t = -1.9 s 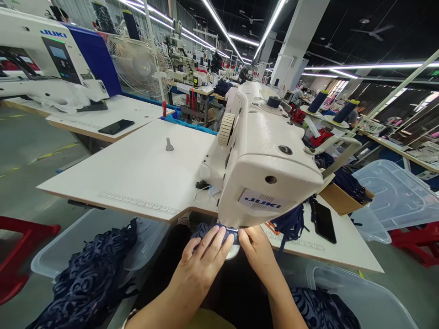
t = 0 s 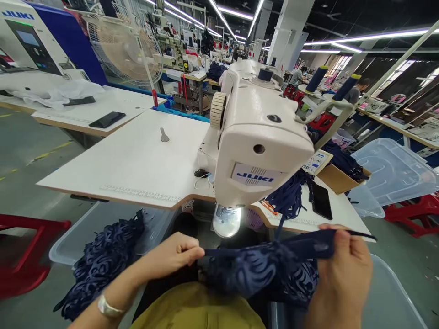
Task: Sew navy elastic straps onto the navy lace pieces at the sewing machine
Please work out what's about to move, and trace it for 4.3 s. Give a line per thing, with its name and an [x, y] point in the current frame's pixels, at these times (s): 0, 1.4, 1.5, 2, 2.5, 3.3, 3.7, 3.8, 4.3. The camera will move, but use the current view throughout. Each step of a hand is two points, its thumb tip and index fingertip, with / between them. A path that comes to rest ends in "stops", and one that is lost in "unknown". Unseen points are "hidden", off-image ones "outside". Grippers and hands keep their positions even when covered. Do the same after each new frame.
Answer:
navy lace bra piece: [254, 267] [221, 262] [221, 264] [228, 268] [233, 261] [225, 262] [219, 254] [221, 252] [205, 238]
left hand: [203, 251]/[187, 267] [220, 242]/[224, 244] [218, 246]/[227, 244] [218, 253]/[226, 241] [228, 257]/[229, 253] [229, 256]/[229, 255] [230, 258]/[226, 269] [231, 258]/[227, 268] [230, 260]/[230, 265]

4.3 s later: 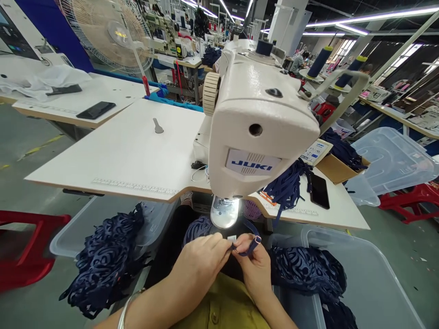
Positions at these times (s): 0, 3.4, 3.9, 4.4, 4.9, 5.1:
navy lace bra piece: [202, 229] [211, 203] [218, 241] [200, 227] [178, 228] [159, 240]
navy lace bra piece: hidden hidden [303, 262] [303, 262] [292, 259] [290, 256]
left hand: [227, 250]/[228, 254] [229, 224]/[235, 208] [207, 232]/[213, 217] unknown
right hand: [236, 247]/[237, 254] [236, 191]/[231, 190] [230, 279]/[227, 269] [280, 276]/[263, 273] [303, 246]/[297, 244] [308, 254]/[299, 253]

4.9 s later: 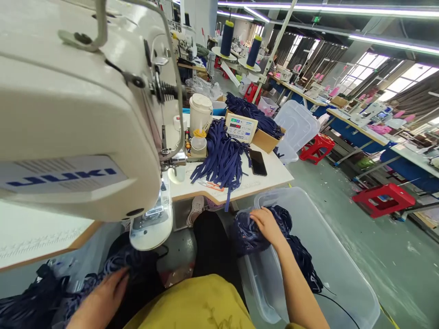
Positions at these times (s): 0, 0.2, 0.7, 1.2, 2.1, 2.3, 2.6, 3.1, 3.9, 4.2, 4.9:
navy lace bra piece: [113, 272] [73, 312] stops
navy lace bra piece: [248, 233] [239, 236] [150, 273] [160, 273] [162, 250] [162, 249] [163, 249] [163, 250] [168, 242] [177, 244] [169, 277]
left hand: [144, 271]/[147, 276] [185, 266]/[198, 274] [112, 265]/[141, 261] [144, 259]/[144, 250] [144, 255]/[152, 233] [147, 254]/[150, 231] [150, 252]/[149, 229] [150, 250]/[149, 228] [151, 250]/[146, 231] [151, 250]/[150, 229] [115, 276]/[143, 248]
right hand: [253, 217]/[249, 218] [250, 227]/[244, 230] [176, 273]/[173, 251] [165, 251]/[168, 256] [170, 217]/[160, 218] [166, 215]/[163, 225] [165, 213]/[166, 226] [165, 211]/[164, 224] [179, 216]/[177, 213] [189, 223]/[188, 226] [154, 226]/[163, 235]

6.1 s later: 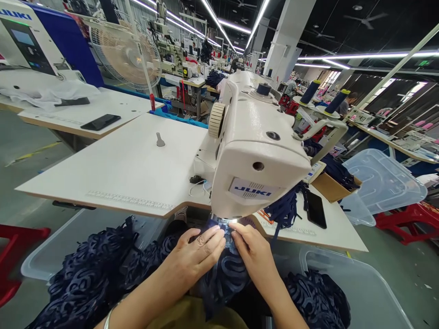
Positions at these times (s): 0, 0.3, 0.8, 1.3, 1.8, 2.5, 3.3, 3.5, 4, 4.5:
navy lace bra piece: [225, 272] [226, 279] [228, 275] [229, 269] [229, 267] [235, 259] stops
orange thread snips: [265, 217] [265, 217] [265, 217] [265, 217] hidden hidden hidden [268, 224] [238, 224] [239, 224]
left hand: [212, 257]/[227, 245] [212, 255]/[228, 244] [212, 248]/[233, 235] [213, 249]/[233, 237] [214, 247]/[231, 237] [210, 247]/[236, 236] [215, 255]/[230, 239] stops
right hand: [236, 236]/[228, 227] [238, 245]/[229, 231] [238, 237]/[234, 235] [259, 218]/[259, 214] [256, 224]/[254, 220] [270, 250]/[259, 245] [267, 245]/[260, 242] [269, 232]/[267, 221] [244, 230]/[241, 227] [245, 234]/[241, 227]

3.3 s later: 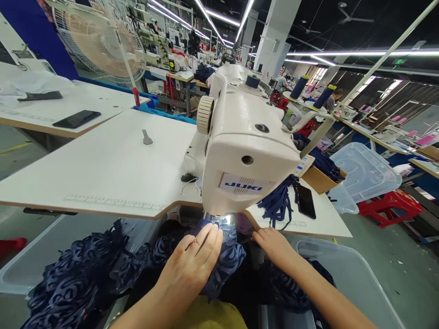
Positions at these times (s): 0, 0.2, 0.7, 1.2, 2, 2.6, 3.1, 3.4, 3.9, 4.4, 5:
orange thread snips: hidden [260, 218] [230, 220] [232, 220] [231, 221] [229, 217] [228, 217] [228, 217] [228, 219] [258, 225] [255, 214]
left hand: [208, 252]/[224, 235] [210, 249]/[224, 234] [210, 249]/[224, 234] [210, 250]/[224, 234] [213, 248]/[224, 232] [214, 241]/[223, 224] [213, 242]/[222, 223] [213, 241]/[222, 223] [213, 242]/[222, 225] [212, 243]/[221, 224] [206, 243]/[217, 224]
right hand: [261, 238]/[254, 235] [262, 226]/[260, 215] [237, 225]/[234, 222] [238, 229]/[234, 223] [238, 230]/[235, 225] [235, 226]/[233, 220] [235, 225]/[232, 219] [235, 224]/[233, 219] [235, 226]/[232, 220] [261, 227]/[256, 222] [258, 219]/[257, 213]

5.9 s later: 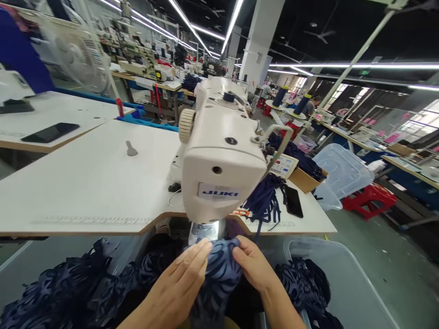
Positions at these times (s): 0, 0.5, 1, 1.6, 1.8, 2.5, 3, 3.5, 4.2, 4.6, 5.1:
navy lace bra piece: [219, 274] [208, 257] [210, 258] [198, 275] [202, 275] [205, 246] [205, 238] [207, 234] stops
navy elastic strap: hidden hidden [265, 211] [236, 223] [233, 225] [227, 224] [218, 227] [211, 227] stops
left hand: [197, 272]/[216, 255] [217, 290]/[216, 243] [211, 257]/[215, 238] [189, 265]/[209, 251] [188, 265]/[207, 251] [194, 271]/[212, 259] [205, 263]/[217, 251] [205, 255]/[217, 241] [215, 248]/[216, 232] [214, 247]/[214, 232] [213, 249]/[213, 234]
right hand: [230, 252]/[223, 256] [256, 196]/[257, 202] [271, 202]/[267, 208] [228, 222]/[222, 228] [224, 226]/[220, 234] [216, 232]/[218, 227] [219, 222]/[220, 224] [215, 217]/[208, 212] [210, 208]/[207, 196] [212, 210]/[208, 198] [212, 211]/[208, 199]

